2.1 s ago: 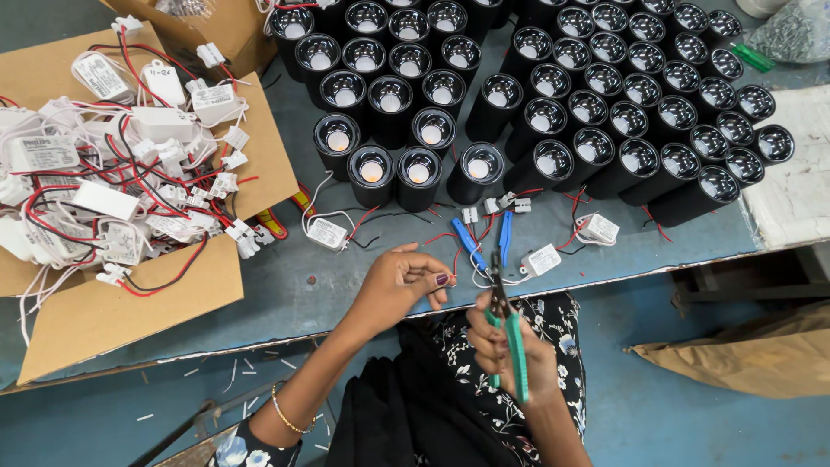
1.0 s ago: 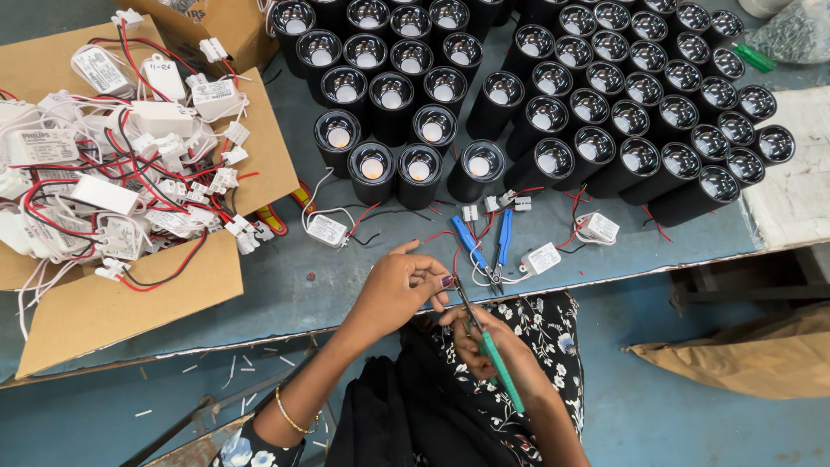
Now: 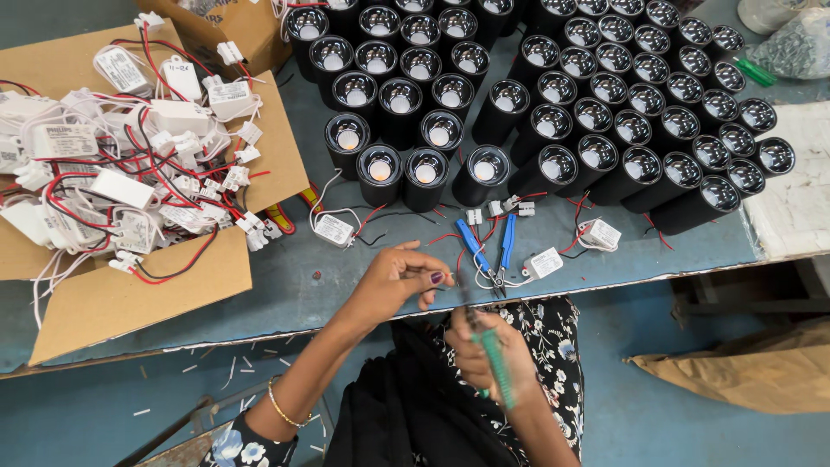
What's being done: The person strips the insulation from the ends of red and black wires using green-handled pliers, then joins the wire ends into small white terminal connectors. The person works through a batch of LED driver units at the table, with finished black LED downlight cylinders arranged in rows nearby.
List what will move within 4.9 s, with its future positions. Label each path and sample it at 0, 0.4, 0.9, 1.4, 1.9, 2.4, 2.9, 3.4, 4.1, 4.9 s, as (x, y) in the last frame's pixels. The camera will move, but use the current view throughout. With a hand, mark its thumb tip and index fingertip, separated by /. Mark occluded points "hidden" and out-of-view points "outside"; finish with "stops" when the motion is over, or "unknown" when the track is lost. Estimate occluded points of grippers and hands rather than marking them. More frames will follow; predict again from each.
green-handled pliers: (485, 337) (519, 326) (567, 255) (527, 240) (542, 228) stops
small white LED driver with wires: hidden hidden (418, 289) (409, 288) hidden hidden hidden (403, 270) (404, 277) (405, 286)
small white terminal connector: (473, 217) (473, 217) (473, 217) (473, 217) (466, 218) (468, 225) (478, 220) (475, 236) (456, 248) (447, 245)
left hand: (438, 275)/(444, 284) (445, 280)/(452, 287) (447, 279)/(448, 279) (438, 281)/(439, 283) (417, 255)/(421, 243) (421, 248)/(438, 249) (431, 242)/(444, 257) (433, 251)/(433, 255) (432, 248)/(436, 258) (419, 239)/(428, 255)
right hand: (479, 312)/(474, 336) (521, 315)/(500, 317) (570, 260)/(585, 222) (535, 215)/(549, 194) (451, 222)/(467, 217) (465, 233)/(449, 215) (472, 235)/(467, 221) (466, 248)/(468, 226) (449, 256)/(443, 243) (437, 253)/(434, 237)

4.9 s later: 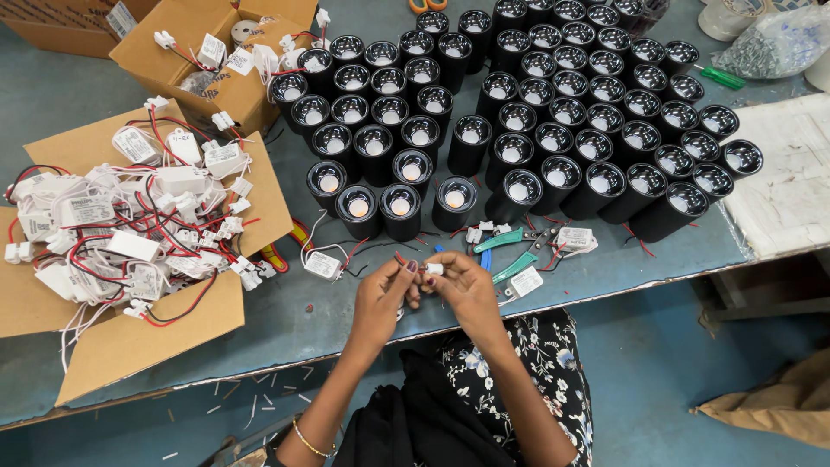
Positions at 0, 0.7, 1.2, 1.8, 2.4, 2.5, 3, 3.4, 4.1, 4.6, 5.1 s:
small white LED driver with wires: (401, 311) (411, 302) (408, 298) (415, 278) (423, 284) (424, 285) (404, 311) (401, 315) (411, 326) (407, 332) (401, 339)
small white terminal connector: (434, 270) (435, 260) (460, 252) (499, 245) (495, 252) (496, 254) (473, 299) (475, 306) (475, 305) (477, 319) (471, 321)
left hand: (411, 265)/(422, 281) (415, 260)/(423, 273) (411, 257)/(416, 271) (445, 278)/(440, 251) (458, 283)/(457, 268) (454, 279)/(453, 264) (440, 307)/(438, 298) (444, 320)/(442, 310) (448, 323)/(444, 315) (441, 330)/(443, 326) (444, 338)/(439, 336)
right hand: (430, 278)/(426, 263) (440, 259)/(431, 254) (453, 257)/(453, 245) (494, 253)/(493, 236) (492, 260)/(490, 243) (491, 262)/(489, 245) (475, 311)/(470, 290) (477, 320)/(473, 299) (477, 315)/(469, 298) (485, 323)/(471, 309) (479, 330)/(465, 314)

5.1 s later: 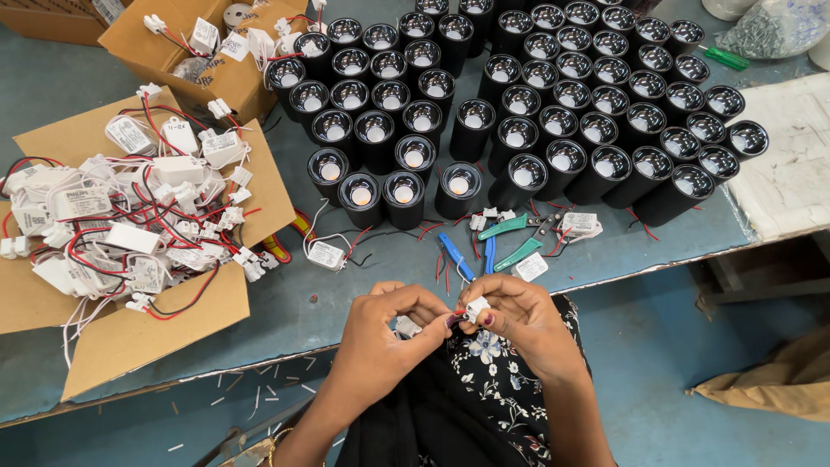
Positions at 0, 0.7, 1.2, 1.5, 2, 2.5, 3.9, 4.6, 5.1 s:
small white LED driver with wires: (406, 327) (409, 329) (410, 329) (411, 330) (257, 215) (207, 45) hidden hidden hidden
small white LED driver with wires: (326, 254) (326, 254) (326, 254) (326, 254) (326, 254) (326, 254) (335, 258) (375, 278) (347, 276)
small white terminal connector: (476, 309) (476, 306) (474, 305) (474, 304) (232, 142) outside hidden hidden hidden
small white terminal connector: (477, 222) (477, 222) (477, 222) (477, 222) (477, 222) (477, 222) (477, 222) (471, 226) (452, 243)
left hand: (448, 325)/(444, 323) (451, 325)/(449, 321) (453, 326)/(448, 322) (446, 316)/(449, 315) (214, 180)/(220, 181) outside (360, 267)/(355, 249) (399, 274)/(395, 261) (425, 265)/(421, 241)
right hand: (483, 317)/(469, 301) (476, 313)/(465, 301) (471, 314)/(462, 300) (478, 311)/(466, 300) (431, 267)/(427, 263) (397, 272)/(396, 269) (416, 267)/(407, 266) (461, 233)/(473, 218) (457, 259)/(454, 229)

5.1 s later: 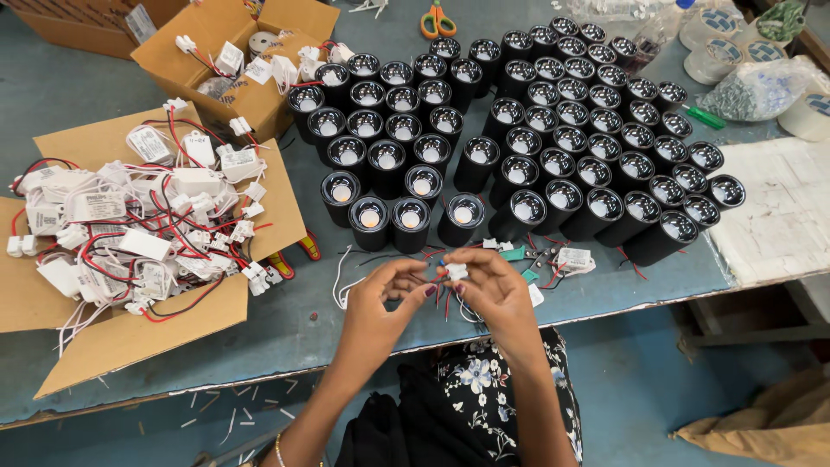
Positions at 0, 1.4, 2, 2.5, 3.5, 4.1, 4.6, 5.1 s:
small white LED driver with wires: (353, 297) hidden (358, 302) (358, 300) (355, 300) (368, 303) stops
small white terminal connector: (456, 271) (450, 285) (450, 289) (447, 289) (506, 259) (474, 276) (450, 286) (426, 296)
left hand: (427, 291)/(424, 267) (418, 292)/(420, 284) (417, 290)/(418, 284) (418, 301)/(415, 290) (427, 271)/(426, 260) (393, 302)/(383, 272) (399, 301)/(391, 292) (400, 298)/(395, 293)
right hand: (458, 287)/(456, 258) (444, 291)/(438, 277) (449, 287)/(438, 282) (444, 295)/(438, 280) (503, 265)/(501, 250) (472, 286)/(467, 264) (410, 298)/(403, 281) (413, 297)/(413, 287)

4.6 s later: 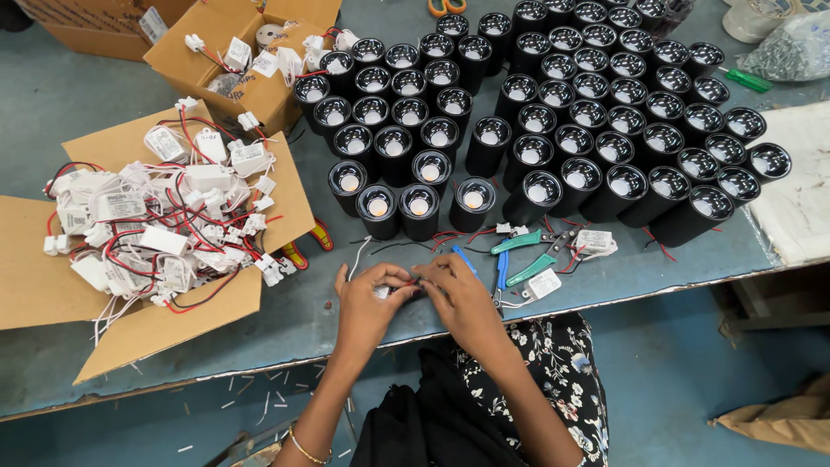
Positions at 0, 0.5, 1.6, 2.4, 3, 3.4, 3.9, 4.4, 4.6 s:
small white LED driver with wires: (381, 292) (383, 291) (381, 294) (382, 295) (384, 297) (385, 298) (330, 252) (311, 1) (337, 5)
small white terminal connector: (464, 273) (440, 283) (435, 282) (432, 284) (432, 288) (431, 289) (338, 189) (282, 10) outside
left hand: (414, 289)/(407, 280) (416, 285)/(411, 281) (414, 294)/(412, 290) (412, 289)/(412, 289) (416, 296)/(417, 294) (414, 295)/(414, 293) (316, 216)/(316, 208) outside outside
right hand: (425, 285)/(417, 268) (428, 285)/(427, 274) (437, 293)/(431, 276) (434, 288)/(427, 279) (433, 294)/(426, 288) (431, 290)/(421, 286) stops

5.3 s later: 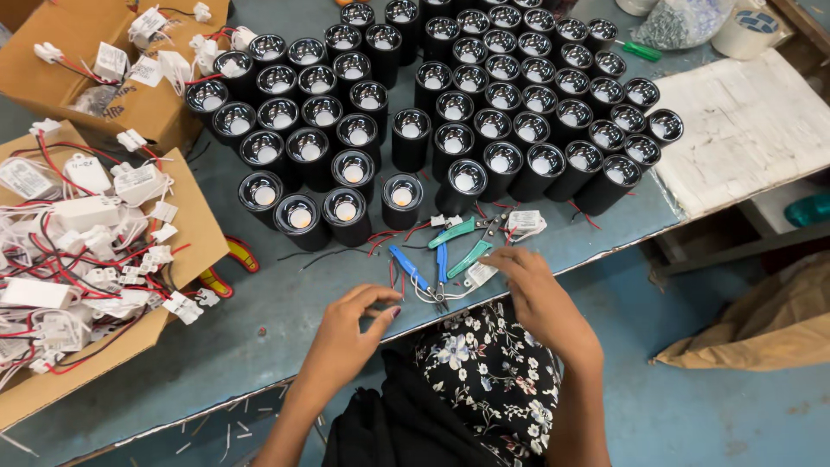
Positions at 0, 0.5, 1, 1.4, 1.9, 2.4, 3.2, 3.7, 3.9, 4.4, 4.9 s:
blue-handled cutters: (427, 274) (392, 276) (354, 265) stops
small white LED driver with wires: (481, 272) (430, 285) (353, 303) (358, 306) hidden hidden hidden (383, 304) stops
small white terminal connector: (454, 222) (454, 222) (454, 222) (444, 230) (431, 241) (433, 245) (462, 220) (439, 273) (432, 278) (425, 283) (426, 283)
left hand: (395, 310)/(397, 296) (387, 334)/(387, 310) (356, 315)/(355, 282) (375, 323)/(363, 281) (415, 257)/(416, 239) (415, 257)/(414, 252) (411, 233)/(407, 221) (408, 293)/(409, 279) (410, 293)/(408, 293) stops
right hand: (507, 282)/(482, 257) (442, 297)/(434, 267) (410, 277)/(402, 267) (435, 234)/(436, 216) (443, 252)/(440, 236) (430, 251)/(426, 240) (459, 227)/(458, 212) (438, 284)/(431, 267) (433, 290)/(427, 273) (428, 295)/(417, 280) (429, 294)/(418, 277)

